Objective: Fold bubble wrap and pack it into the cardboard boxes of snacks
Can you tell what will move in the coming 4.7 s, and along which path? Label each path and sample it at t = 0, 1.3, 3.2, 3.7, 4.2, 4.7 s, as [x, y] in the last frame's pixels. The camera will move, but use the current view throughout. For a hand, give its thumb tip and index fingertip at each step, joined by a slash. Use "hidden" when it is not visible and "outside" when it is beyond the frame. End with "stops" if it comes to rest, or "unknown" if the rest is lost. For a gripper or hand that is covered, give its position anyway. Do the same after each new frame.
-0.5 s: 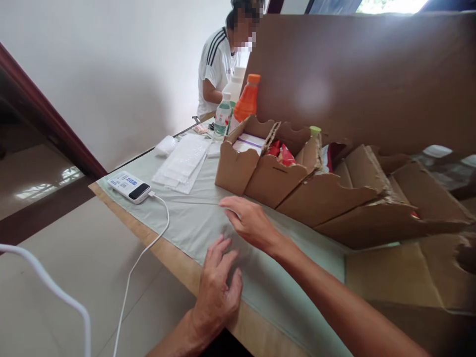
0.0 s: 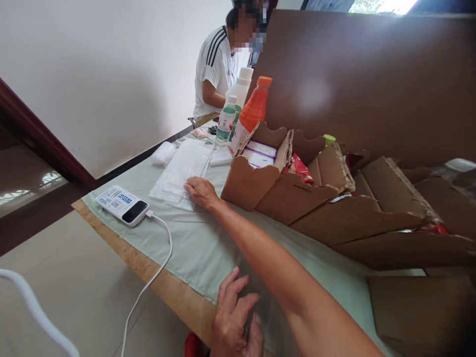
long bubble wrap strip: [183, 175] [210, 217] outside outside outside outside
bubble wrap strip: hidden hidden [204, 225] [198, 196] [187, 190] [187, 190]
loose bubble wrap sheets: [175, 178] [183, 169] [280, 218] [280, 218] [280, 218] hidden
left hand: [244, 312]/[258, 298] [218, 268]/[206, 239] [211, 220]/[204, 215] [201, 186]/[203, 185] [192, 167]/[186, 163] [307, 301]/[322, 284]
right hand: [186, 187]/[185, 190] [155, 196]/[153, 198] unknown

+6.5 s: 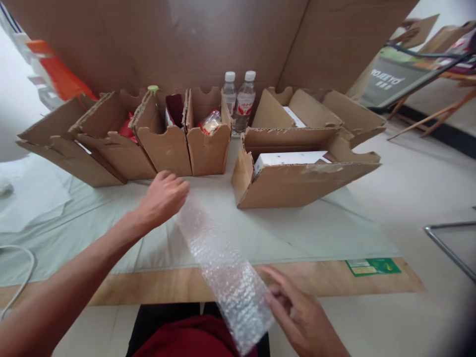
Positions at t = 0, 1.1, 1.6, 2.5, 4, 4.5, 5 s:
long bubble wrap strip: [222, 268] [200, 231] [197, 234] [196, 243] [259, 252] [288, 152] [267, 167]
left hand: [183, 196]/[186, 197] [187, 262]/[188, 237] [187, 266]/[192, 253] [184, 272]/[190, 259] [216, 232]/[205, 197] [261, 190]/[276, 186] [259, 193]/[275, 186]
right hand: [266, 290]/[254, 269] [223, 281]/[210, 270] [222, 270]/[215, 261] [215, 266]/[207, 256] [285, 264]/[284, 251] [296, 144]/[298, 145] [270, 154]/[267, 156]

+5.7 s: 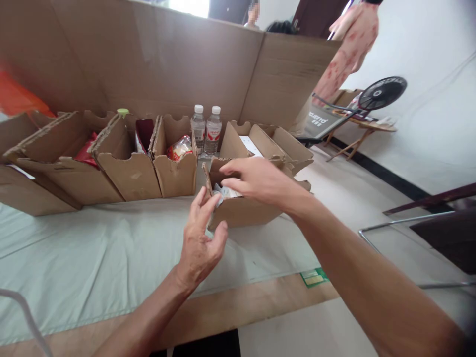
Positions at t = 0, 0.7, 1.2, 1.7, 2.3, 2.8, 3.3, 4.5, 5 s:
long bubble wrap strip: [225, 192] [209, 210] [209, 210] [209, 210] [209, 210] hidden hidden hidden hidden
cardboard box with white carton: [254, 196] [250, 212] [268, 213] [211, 223] [212, 205] [221, 171] [218, 157] stops
left hand: [219, 220]/[222, 196] [210, 249]/[198, 215] [195, 260]/[176, 210] [195, 321]/[170, 272] [221, 304]/[214, 259] [238, 235]/[232, 203] [245, 287]/[245, 260] [232, 295]/[232, 292] [234, 295]/[236, 291]
right hand: [229, 182]/[222, 185] [278, 233]/[280, 218] [292, 247]/[292, 218] [251, 205]/[250, 188] [241, 196]/[235, 179] [272, 197]/[252, 190] [251, 197]/[246, 195] unknown

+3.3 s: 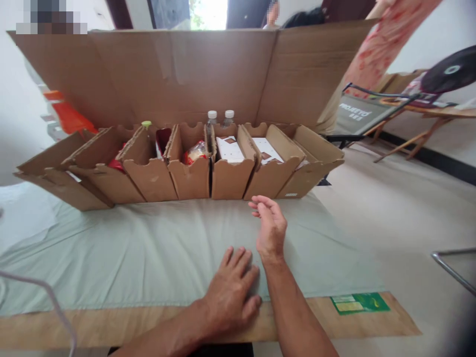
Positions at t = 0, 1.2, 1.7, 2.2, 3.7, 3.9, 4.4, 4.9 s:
cardboard box with rice cracker bag: [190, 164] [190, 164] [190, 164] [190, 164] [243, 251] [238, 252] [228, 253] [233, 237]
left hand: [257, 301]/[257, 270] [240, 307]/[241, 303] [243, 308]/[246, 303] [154, 267]/[165, 257] [179, 259]/[177, 234] unknown

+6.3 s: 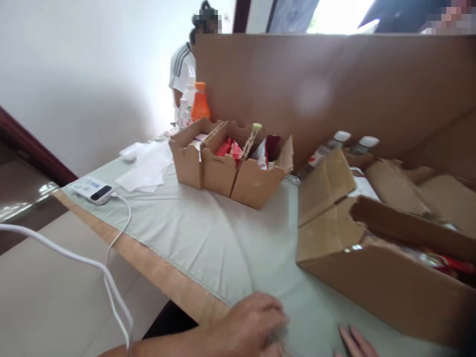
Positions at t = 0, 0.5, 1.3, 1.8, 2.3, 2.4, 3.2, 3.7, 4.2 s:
bubble wrap strip: [145, 172] [145, 172] [142, 170] [157, 223] [222, 276] [240, 264] [241, 275] [246, 285] [247, 274]
left hand: [283, 352]/[295, 325] [170, 239]/[177, 229] [169, 239]/[173, 226] [145, 217]/[145, 208] [230, 235]/[235, 220] [243, 232]/[244, 211] [204, 320]/[230, 309] [209, 325]/[226, 318] [219, 288]/[223, 276]

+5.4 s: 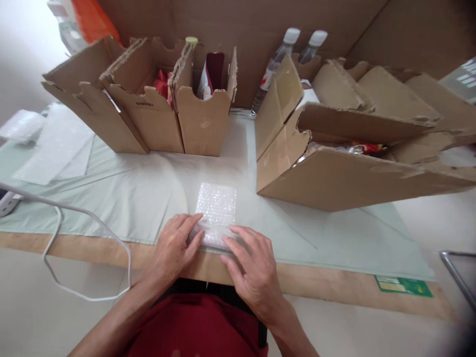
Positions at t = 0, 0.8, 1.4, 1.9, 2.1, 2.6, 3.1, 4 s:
bubble wrap strip: [216, 216] [212, 219] [247, 265] outside outside [382, 184] hidden hidden
cardboard box with rice cracker bag: [350, 164] [350, 164] [350, 164] [330, 173] [325, 181] [325, 175] [314, 172] [238, 152]
left hand: [199, 228]/[203, 215] [191, 228]/[182, 209] [240, 267]/[246, 227] [335, 181]/[359, 177] [322, 209]/[359, 213] [325, 192]/[358, 187] [317, 187]/[302, 143] [222, 207]/[191, 142]
right hand: [226, 248]/[220, 236] [223, 234]/[218, 225] [257, 270]/[252, 266] outside outside [403, 181]/[391, 183] [404, 200]/[387, 184] [378, 231]/[358, 202]

